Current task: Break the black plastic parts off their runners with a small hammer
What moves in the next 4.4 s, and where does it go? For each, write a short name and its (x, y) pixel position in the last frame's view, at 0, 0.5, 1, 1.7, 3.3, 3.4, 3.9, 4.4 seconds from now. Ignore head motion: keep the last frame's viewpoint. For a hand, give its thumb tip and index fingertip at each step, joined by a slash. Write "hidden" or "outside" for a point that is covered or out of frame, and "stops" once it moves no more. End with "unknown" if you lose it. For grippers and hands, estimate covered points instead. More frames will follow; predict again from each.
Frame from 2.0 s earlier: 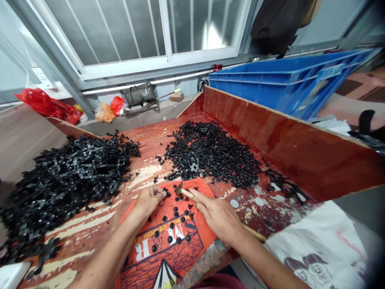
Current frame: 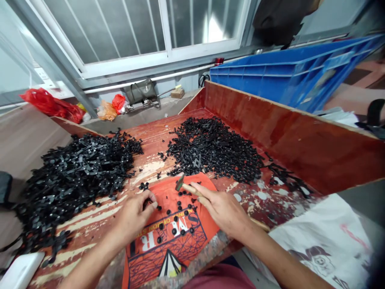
small hammer with green head and wooden handle: (194, 191) (193, 206) (189, 207) (187, 209) (204, 202) (204, 203) (202, 206) (202, 207)
black plastic runner with parts: (147, 195) (148, 200) (148, 205) (150, 205) hidden hidden hidden hidden
black plastic runner with shiny cross centre: (196, 162) (196, 162) (196, 162) (196, 162) (196, 162) (193, 165) (173, 179) (145, 200)
left hand: (155, 202)/(153, 206) (159, 207)/(161, 213) (160, 207)/(159, 217) (163, 208)/(162, 216) (189, 155)/(184, 159) (203, 158)/(197, 162) (200, 158)/(203, 157) (142, 195)/(142, 188)
right hand: (201, 196)/(188, 183) (202, 212)/(189, 197) (199, 214)/(186, 198) (198, 217)/(185, 201) (213, 215)/(199, 195) (214, 220)/(199, 198) (214, 220)/(198, 201) (209, 215)/(196, 199)

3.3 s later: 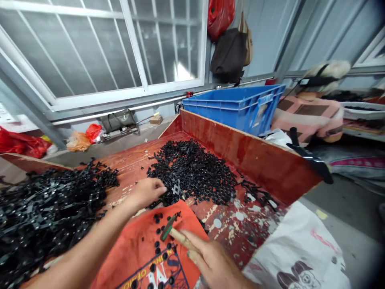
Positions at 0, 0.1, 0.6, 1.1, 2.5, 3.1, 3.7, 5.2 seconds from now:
small hammer with green head and wooden handle: (182, 239) (182, 240) (181, 244) (180, 246) outside (151, 276) (167, 285) outside
black plastic runner with shiny cross centre: (176, 189) (172, 193) (148, 217) (111, 252) outside outside outside outside
left hand: (165, 185)/(160, 190) (180, 185)/(176, 190) (179, 184)/(182, 183) (108, 246)/(110, 235) outside outside outside outside
right hand: (192, 254)/(176, 231) (194, 260)/(176, 234) (194, 261)/(175, 239) (188, 255)/(174, 236) outside outside outside/(161, 287) outside/(147, 283)

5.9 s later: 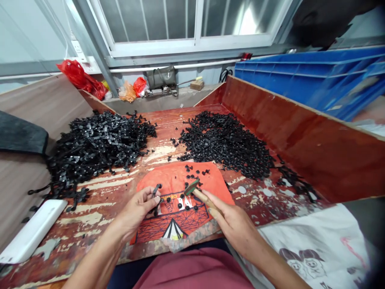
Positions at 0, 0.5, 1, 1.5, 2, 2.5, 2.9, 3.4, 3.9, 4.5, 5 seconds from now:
small hammer with green head and wooden handle: (204, 198) (200, 203) (186, 196) (190, 197) (191, 196) (185, 201) (189, 192) (181, 203) (189, 185) (182, 197) (207, 195)
black plastic runner with shiny cross centre: (157, 197) (162, 198) (160, 198) (161, 199) (161, 198) (162, 197) (161, 199) (160, 200) (161, 199) (162, 201) (169, 197)
left hand: (165, 197)/(159, 197) (169, 195)/(162, 195) (169, 194)/(161, 195) (170, 195)/(162, 197) (169, 194)/(162, 195) (170, 196)/(163, 196) (169, 198)/(161, 197) (169, 198)/(161, 197) (166, 197)/(158, 189) (165, 199)/(166, 198) (179, 197)/(171, 193)
right hand: (212, 207)/(201, 189) (211, 214)/(198, 197) (195, 204)/(185, 187) (201, 205)/(189, 188) (200, 204)/(189, 188) (193, 210)/(183, 193) (199, 203)/(189, 184) (192, 208)/(181, 193) (198, 196)/(190, 171) (191, 206)/(179, 189) (216, 205)/(204, 188)

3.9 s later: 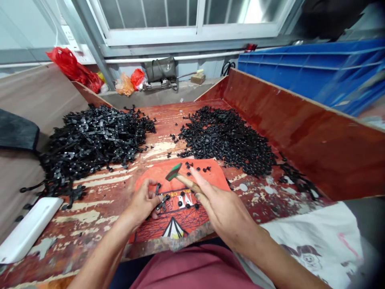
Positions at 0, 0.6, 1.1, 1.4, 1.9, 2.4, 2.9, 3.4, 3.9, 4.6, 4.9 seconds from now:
small hammer with green head and wooden handle: (190, 185) (183, 196) (209, 194) (209, 198) (208, 203) (207, 204) (204, 206) (200, 209) (215, 192) (181, 200) (183, 194)
black plastic runner with shiny cross centre: (161, 198) (162, 200) (169, 196) (169, 202) stops
left hand: (166, 197)/(158, 188) (165, 198)/(166, 197) (179, 196)/(171, 192) (179, 201)/(167, 197) (181, 201)/(169, 199) (182, 201)/(169, 200) (181, 202)/(170, 200) (180, 201)/(170, 200) (177, 200)/(169, 195) (179, 202)/(173, 194) (174, 208)/(175, 191)
right hand: (200, 196)/(192, 170) (192, 205)/(180, 188) (218, 205)/(205, 187) (218, 209)/(207, 190) (217, 212)/(204, 194) (217, 214)/(203, 195) (214, 216)/(201, 196) (212, 217)/(199, 196) (218, 203)/(206, 185) (190, 207)/(191, 212) (187, 207)/(189, 211)

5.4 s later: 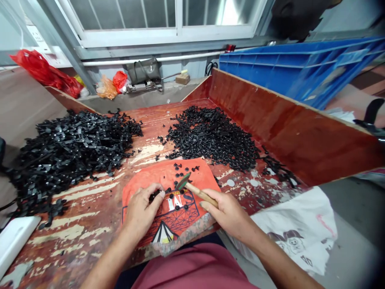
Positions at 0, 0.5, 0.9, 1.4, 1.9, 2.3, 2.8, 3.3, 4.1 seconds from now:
small hammer with green head and wooden handle: (197, 192) (197, 195) (170, 190) (163, 186) (200, 186) (192, 188) (185, 181) (181, 191) (189, 183)
black plastic runner with shiny cross centre: (155, 195) (157, 198) (134, 198) (125, 198) (153, 193) stops
left hand: (163, 192)/(164, 195) (166, 197)/(165, 196) (144, 196)/(142, 193) (125, 200)/(126, 202) (160, 190)/(162, 193) (161, 192)/(163, 194) (163, 192)/(163, 195) (163, 193)/(163, 195) (162, 192)/(164, 199)
right hand: (204, 202)/(200, 202) (204, 205)/(197, 203) (179, 198)/(180, 199) (170, 190)/(170, 190) (206, 195)/(198, 188) (201, 195)/(189, 181) (190, 193)/(182, 175) (189, 198)/(178, 181) (195, 193)/(186, 186)

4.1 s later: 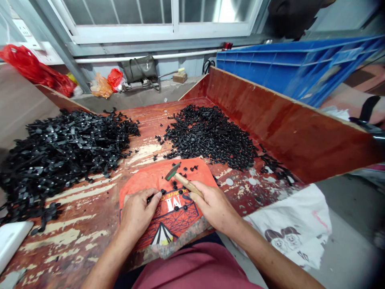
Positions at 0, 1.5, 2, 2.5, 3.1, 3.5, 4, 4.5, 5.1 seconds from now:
small hammer with green head and wooden handle: (187, 184) (180, 188) (185, 185) (201, 187) (200, 189) (215, 166) (206, 170) (191, 191) (211, 213)
black plastic runner with parts: hidden hidden hidden hidden (175, 149) (181, 169) (186, 177) (170, 196) (174, 209)
left hand: (160, 193)/(162, 200) (161, 195)/(162, 198) (155, 194)/(156, 189) (142, 129)/(143, 124) (186, 138)/(179, 142) (186, 169)/(185, 171) (173, 183)/(166, 170) (165, 185)/(160, 172) (170, 206)/(167, 223)
right hand: (193, 193)/(184, 186) (189, 197)/(177, 180) (194, 194)/(182, 176) (211, 198)/(198, 186) (211, 202)/(199, 192) (215, 177)/(210, 177) (203, 186)/(204, 184) (192, 206)/(190, 207) (220, 226)/(215, 228)

